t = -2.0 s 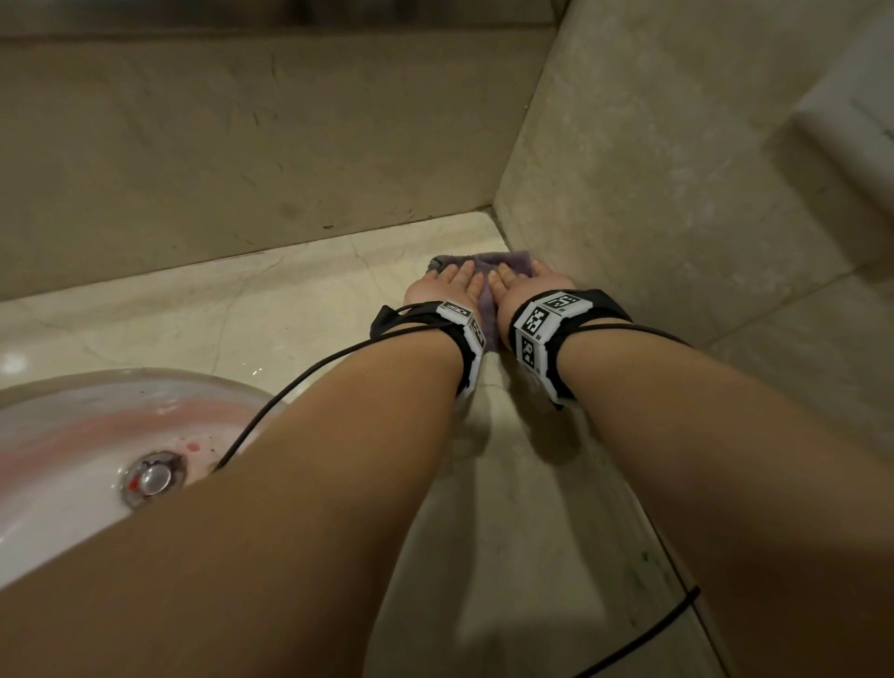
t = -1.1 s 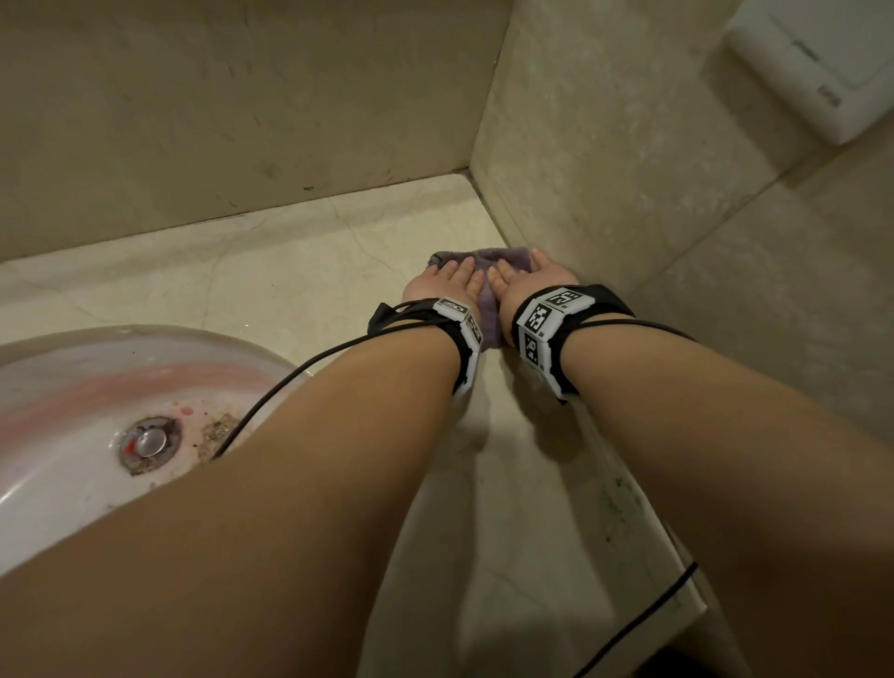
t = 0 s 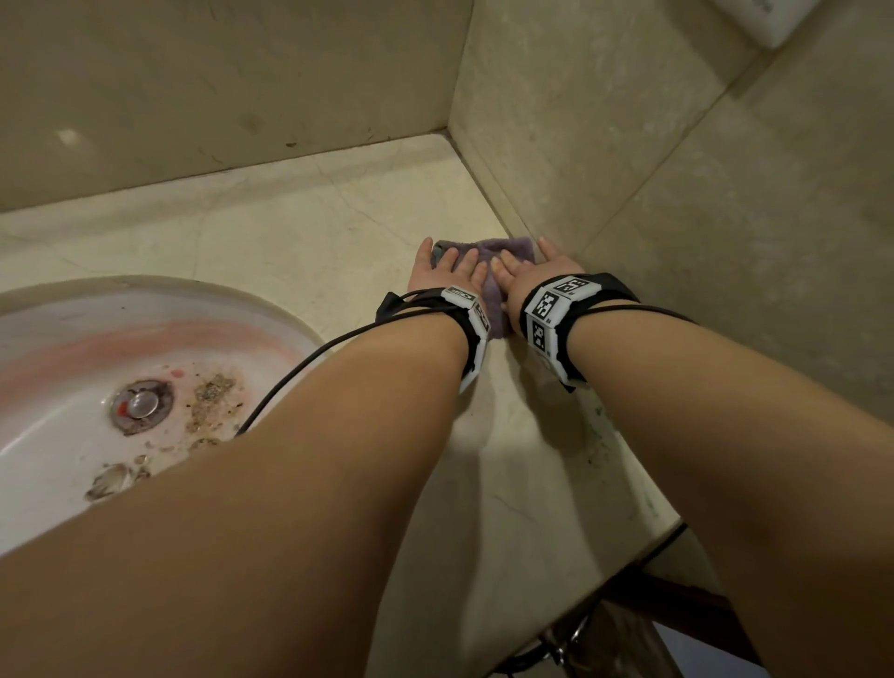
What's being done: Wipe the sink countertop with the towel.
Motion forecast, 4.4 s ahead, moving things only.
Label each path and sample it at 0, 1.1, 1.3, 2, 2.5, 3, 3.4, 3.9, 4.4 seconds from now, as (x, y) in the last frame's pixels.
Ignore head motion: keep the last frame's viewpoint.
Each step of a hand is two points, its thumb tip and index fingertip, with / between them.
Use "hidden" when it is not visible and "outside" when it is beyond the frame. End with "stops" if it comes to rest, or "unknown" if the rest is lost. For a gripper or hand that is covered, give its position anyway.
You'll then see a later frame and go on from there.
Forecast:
purple towel: (490, 270) (542, 352) (554, 374) (592, 443) (604, 471) (610, 506) (625, 527) (590, 512) (604, 546)
left hand: (499, 323)/(484, 257) (550, 410)/(534, 336) (559, 431)/(546, 356) (601, 496)/(586, 420) (613, 535)/(597, 445) (614, 558)/(605, 474) (609, 564)/(607, 508) (561, 508)/(560, 450) (598, 557)/(581, 509)
right hand: (493, 316)/(495, 258) (553, 415)/(544, 339) (567, 436)/(557, 359) (599, 513)/(587, 429) (607, 534)/(599, 454) (618, 537)/(615, 482) (655, 551)/(646, 517) (635, 504)/(616, 467) (650, 545)/(626, 508)

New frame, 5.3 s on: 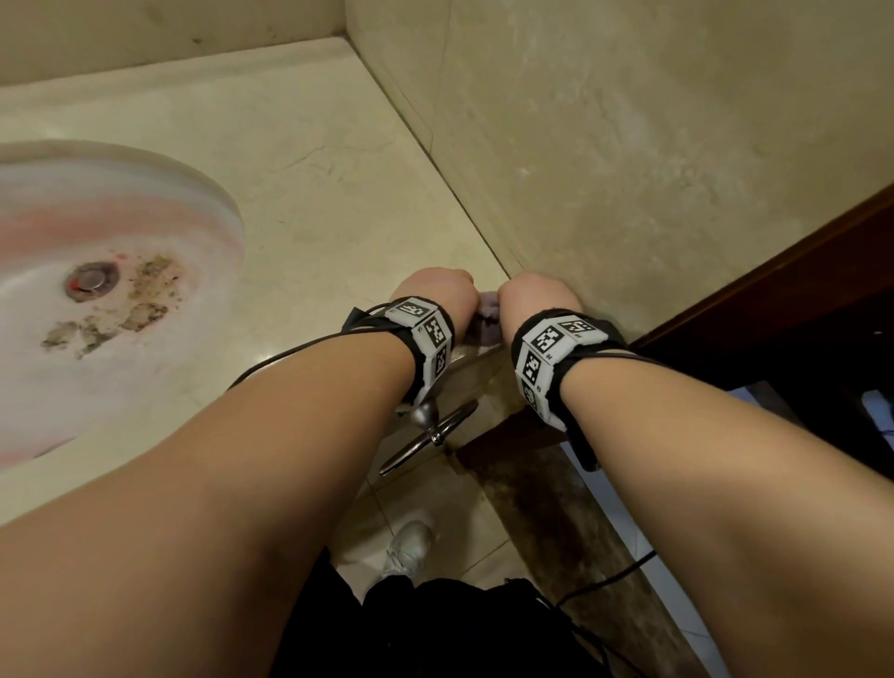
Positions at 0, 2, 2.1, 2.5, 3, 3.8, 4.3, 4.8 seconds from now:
purple towel: (487, 316) (369, 128) (367, 123) (350, 95) (332, 64) (330, 42) stops
left hand: (467, 318)/(455, 304) (342, 126)/(343, 129) (338, 119)/(340, 123) (328, 93)/(331, 97) (304, 64)/(305, 77) (314, 34)/(322, 40) (305, 46)/(305, 48) (304, 38)/(302, 43)
right hand: (515, 309)/(511, 311) (382, 113)/(391, 116) (385, 104)/(388, 113) (360, 80)/(368, 85) (337, 51)/(351, 55) (336, 52)/(345, 57) (322, 37)/(345, 50) (325, 26)/(342, 32)

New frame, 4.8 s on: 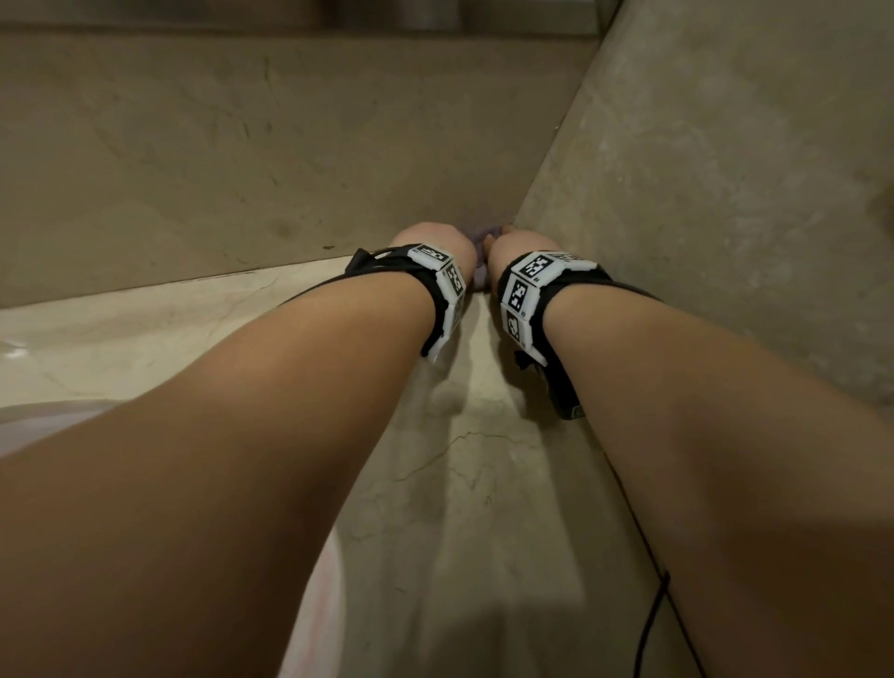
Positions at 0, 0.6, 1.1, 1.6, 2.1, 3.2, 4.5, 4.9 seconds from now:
purple towel: (481, 253) (478, 253) (477, 252) (427, 259) (354, 271) (58, 318) outside outside
left hand: (463, 257)/(453, 246) (457, 267)/(446, 258) (470, 253)/(463, 235) (398, 271)/(394, 265) (325, 285)/(317, 280) (7, 331)/(6, 343) outside outside
right hand: (491, 240)/(504, 233) (488, 274)/(506, 234) (489, 282)/(490, 238) (446, 295)/(442, 242) (379, 305)/(371, 250) (99, 357)/(75, 302) outside outside

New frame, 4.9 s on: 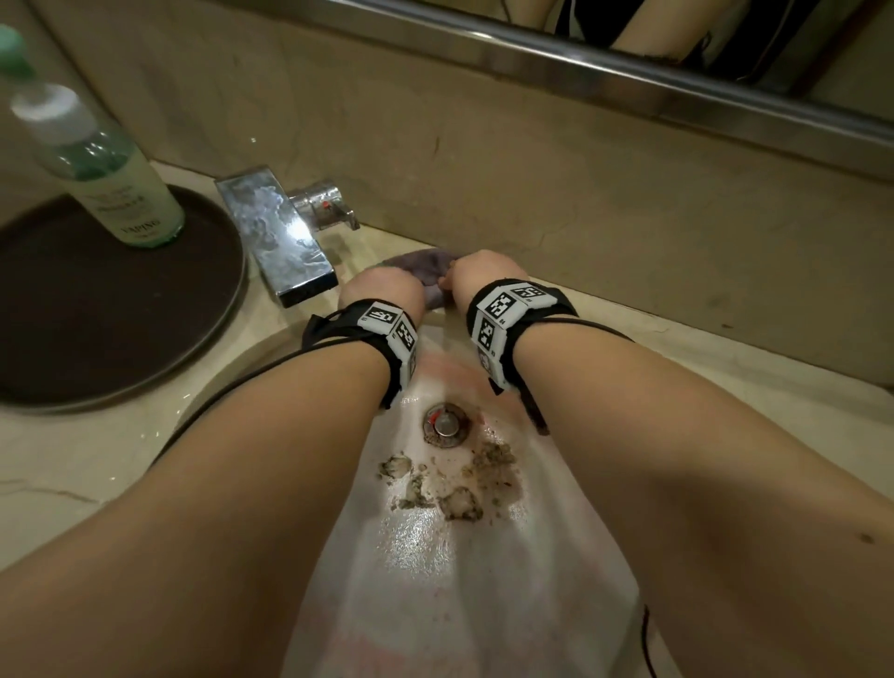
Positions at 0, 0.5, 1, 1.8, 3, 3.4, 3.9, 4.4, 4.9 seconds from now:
purple towel: (426, 273) (473, 372) (335, 657) outside outside outside outside outside outside
left hand: (398, 296)/(397, 287) (438, 356)/(421, 342) (311, 618)/(307, 551) outside outside outside outside outside outside
right hand: (456, 279)/(463, 276) (493, 345)/(497, 345) (390, 534)/(421, 489) outside outside outside outside outside outside

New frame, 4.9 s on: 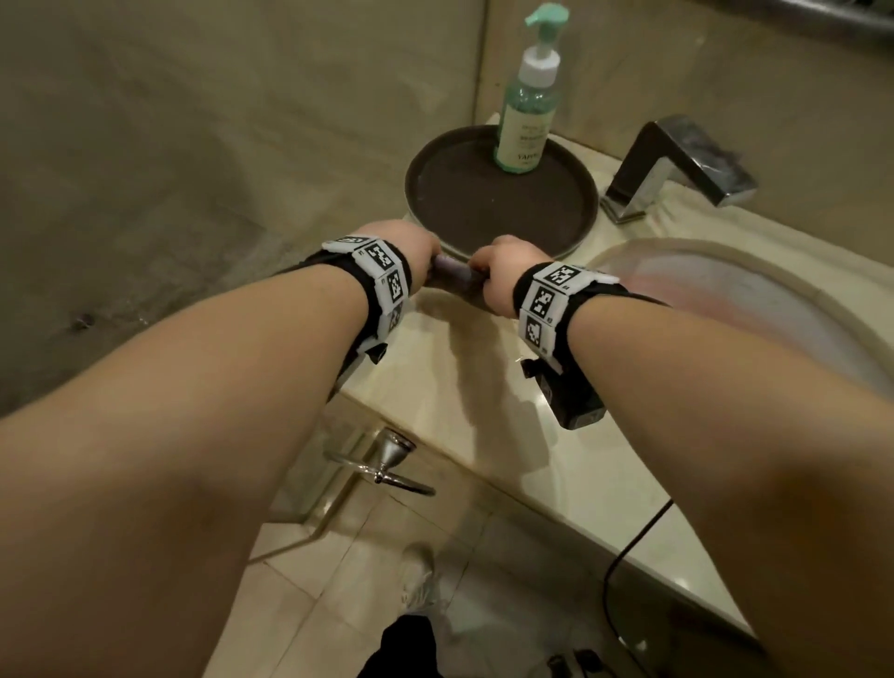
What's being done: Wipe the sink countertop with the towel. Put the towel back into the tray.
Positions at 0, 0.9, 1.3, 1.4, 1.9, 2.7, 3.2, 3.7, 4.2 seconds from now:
purple towel: (454, 275) (566, 197) (550, 166) (540, 178) (498, 209) (522, 197) hidden hidden hidden
left hand: (426, 266)/(425, 267) (524, 181)/(509, 150) (515, 159)/(511, 134) (508, 172)/(507, 151) (472, 204)/(476, 189) (556, 103)/(550, 90) outside unknown
right hand: (479, 283)/(468, 272) (593, 199)/(593, 156) (565, 197)/(576, 156) (552, 202)/(565, 169) (515, 224)/(525, 200) (625, 145)/(637, 131) outside unknown

